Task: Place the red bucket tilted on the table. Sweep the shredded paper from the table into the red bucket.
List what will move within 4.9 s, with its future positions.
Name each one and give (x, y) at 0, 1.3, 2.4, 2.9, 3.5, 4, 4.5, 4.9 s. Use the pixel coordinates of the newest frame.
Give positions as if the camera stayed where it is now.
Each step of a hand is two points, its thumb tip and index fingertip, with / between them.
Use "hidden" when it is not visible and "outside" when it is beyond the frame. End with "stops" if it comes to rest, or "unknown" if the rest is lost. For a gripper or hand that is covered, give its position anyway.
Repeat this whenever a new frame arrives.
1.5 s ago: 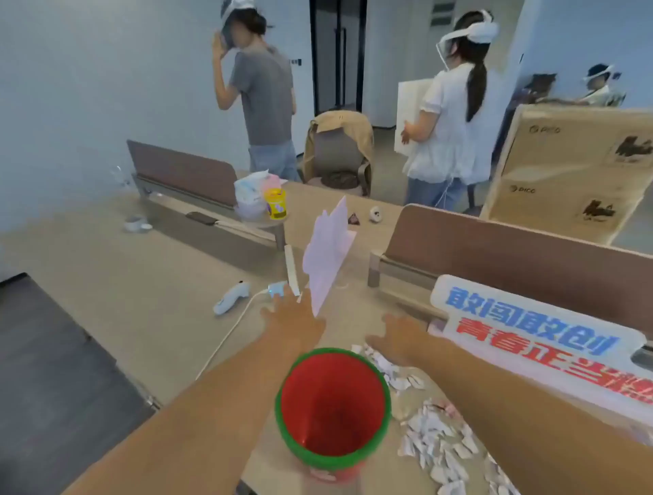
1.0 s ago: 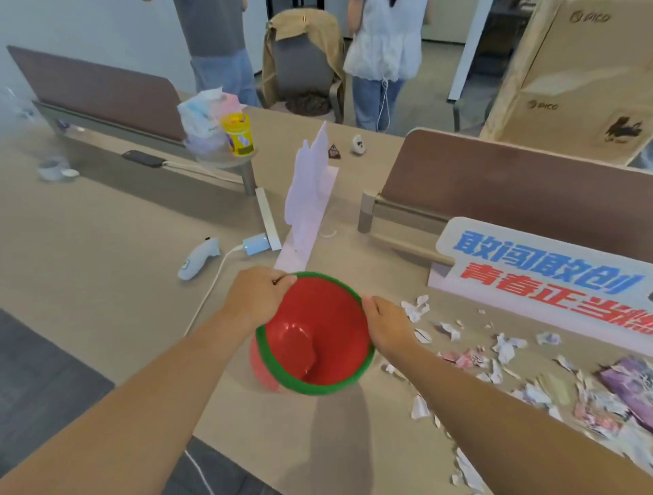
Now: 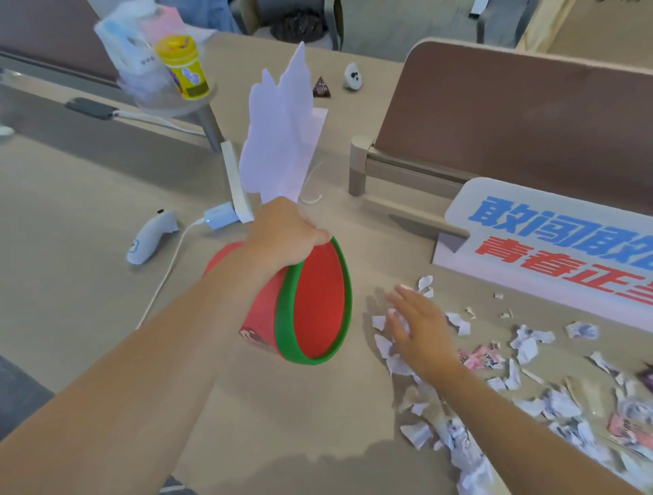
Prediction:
red bucket with green rim: (296, 301) (298, 360) (249, 371) (266, 399) (350, 398) (346, 347) (339, 337) (350, 371)
left hand: (329, 232)/(312, 240) (330, 276)/(323, 278) (284, 287)/(274, 299) (315, 306)/(304, 318) (398, 318)/(375, 322) (387, 274)/(367, 281) (374, 262)/(361, 268) (400, 298)/(383, 308)
right hand: (391, 308)/(389, 291) (299, 334)/(312, 338) (362, 331)/(369, 328) (290, 388)/(288, 354) (397, 400)/(438, 364) (403, 312)/(427, 285) (421, 352)/(427, 361) (386, 312)/(397, 352)

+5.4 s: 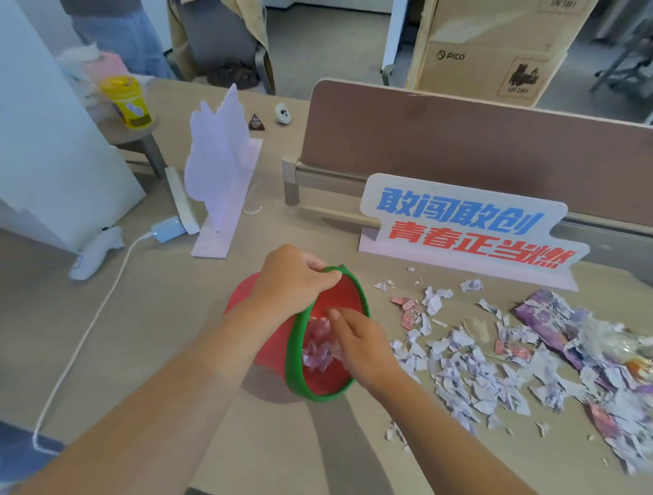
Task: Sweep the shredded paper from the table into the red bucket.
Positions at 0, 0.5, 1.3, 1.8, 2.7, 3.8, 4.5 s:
red bucket with green rim: (310, 335) (322, 326) (304, 341) (315, 365) (326, 374) (315, 370) (320, 373)
shredded white paper scraps: (469, 373) (469, 373) (437, 385) (457, 378) (474, 368) stops
small pink wrapper: (408, 311) (408, 311) (407, 336) (406, 356) hidden (424, 356) hidden
left hand: (340, 271)/(330, 281) (347, 262)/(338, 277) (323, 274)/(311, 280) (332, 295)/(321, 300) (336, 296)/(329, 304) (313, 292)/(305, 291) (326, 296)/(316, 297)
right hand: (331, 308)/(325, 332) (430, 294)/(425, 288) (386, 340)/(356, 327) (395, 426)/(399, 366) (391, 325)/(391, 331) (353, 358)/(348, 332) (378, 331)/(371, 337)

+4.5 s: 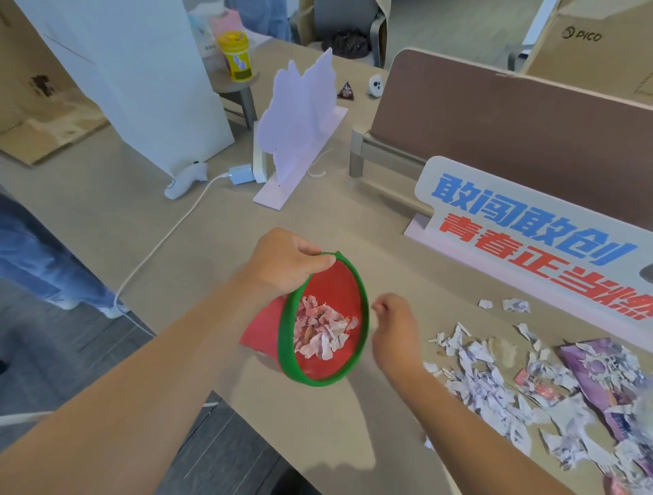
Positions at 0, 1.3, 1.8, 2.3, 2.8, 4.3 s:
red bucket with green rim: (309, 320) (259, 332) (263, 334) (321, 347) (353, 339) (389, 325)
shredded white paper scraps: (490, 388) (490, 388) (490, 388) (490, 388) (490, 388) (414, 337)
left hand: (334, 256)/(328, 255) (294, 273)/(289, 279) (294, 274)/(292, 276) (371, 294)/(357, 299) (404, 291)/(401, 286) (441, 277)/(440, 277)
right hand: (382, 308)/(373, 311) (342, 373)/(333, 377) (370, 366)/(367, 366) (354, 356)/(355, 346) (424, 415)/(479, 397) (437, 294)/(432, 305)

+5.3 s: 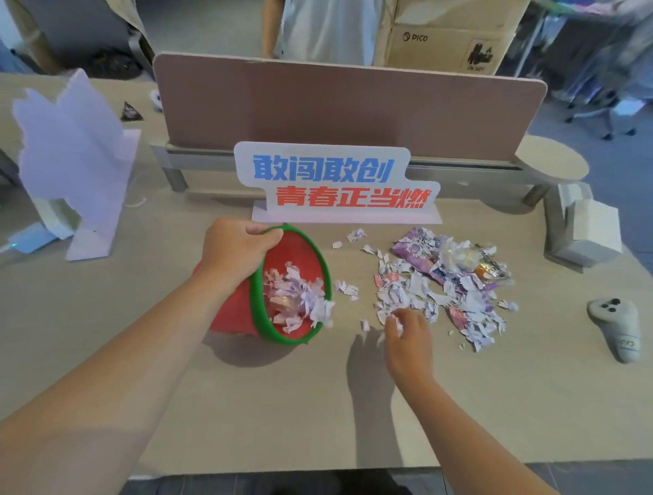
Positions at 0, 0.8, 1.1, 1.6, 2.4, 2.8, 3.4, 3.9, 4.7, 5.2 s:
red bucket with green rim: (273, 288) (276, 261) (260, 257) (282, 248) (298, 258) (306, 260) (296, 268) (289, 271) (292, 273) (287, 284)
shredded white paper scraps: (403, 304) (412, 265) (412, 265) (390, 274) (404, 299) (413, 298) (376, 290) (293, 261) (352, 287) (350, 289)
pink printed candy wrapper: (387, 279) (387, 279) (387, 279) hidden hidden (398, 306) hidden hidden hidden hidden
left hand: (282, 228)/(279, 228) (218, 233)/(228, 242) (216, 219)/(228, 222) (250, 205)/(259, 208) (287, 214)/(286, 214) (299, 216)/(306, 216) (288, 227)/(284, 221) (279, 226)/(279, 226) (281, 226)/(272, 221) (277, 237)/(272, 235)
right hand: (390, 317)/(392, 312) (348, 317)/(363, 283) (313, 342)/(309, 321) (329, 251)/(332, 239) (363, 295)/(347, 278) (394, 331)/(400, 285) (362, 308)/(361, 304) (271, 287)/(274, 277) (334, 306)/(338, 292) (348, 293)/(349, 296)

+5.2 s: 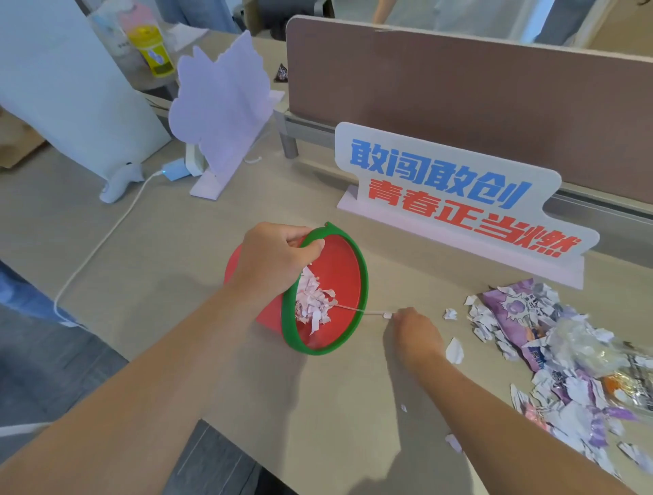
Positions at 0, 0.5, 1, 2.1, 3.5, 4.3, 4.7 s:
red bucket with green rim: (312, 292) (324, 298) (335, 306) (325, 305) (322, 320) (311, 318) (318, 308)
shredded white paper scraps: (398, 322) (326, 311) (457, 347) (396, 310) (420, 401) (564, 443) (564, 443)
purple snack bag: (522, 318) (522, 318) (489, 324) (487, 315) stops
left hand: (321, 239)/(319, 235) (333, 245)/(335, 240) (354, 253)/(352, 257) (344, 253)/(344, 236) (352, 268)/(354, 263) (339, 265)/(342, 255) (345, 256)/(348, 249)
right hand: (401, 323)/(402, 326) (387, 292)/(389, 288) (423, 344)/(435, 318) (377, 313)/(388, 308) (400, 406)/(411, 401) (414, 335)/(412, 327) (416, 340)/(409, 342)

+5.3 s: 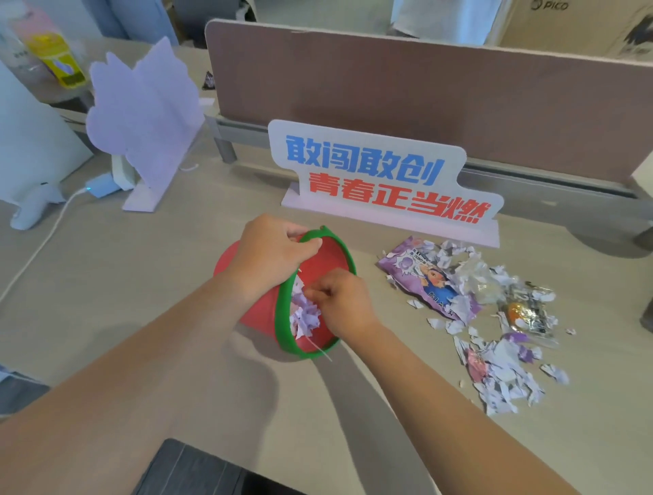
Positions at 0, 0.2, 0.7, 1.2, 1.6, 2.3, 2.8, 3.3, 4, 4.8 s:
red bucket with green rim: (298, 295) (319, 288) (338, 267) (333, 258) (319, 263) (272, 271) (309, 293) (382, 293) (412, 292) (356, 280)
shredded white paper scraps: (506, 375) (506, 375) (506, 375) (506, 375) (506, 375) (506, 375) (506, 375) (506, 375) (482, 327) (361, 282)
purple snack bag: (428, 279) (428, 279) (414, 270) (427, 289) (361, 258) (368, 295) (373, 320) stops
left hand: (320, 239)/(317, 241) (343, 233)/(341, 235) (354, 209)/(354, 213) (345, 204)/(339, 212) (323, 206)/(328, 200) (261, 209)/(262, 213) (322, 228)/(320, 236) (400, 234)/(390, 249) (414, 235)/(412, 230) (359, 224)/(358, 219)
right hand: (311, 292)/(309, 299) (338, 279)/(338, 299) (391, 262)/(426, 232) (406, 277)/(414, 275) (343, 247)/(353, 252) (249, 276)/(255, 275) (358, 253)/(352, 247) (436, 384)/(487, 359) (474, 321)/(477, 321) (408, 252)/(405, 230)

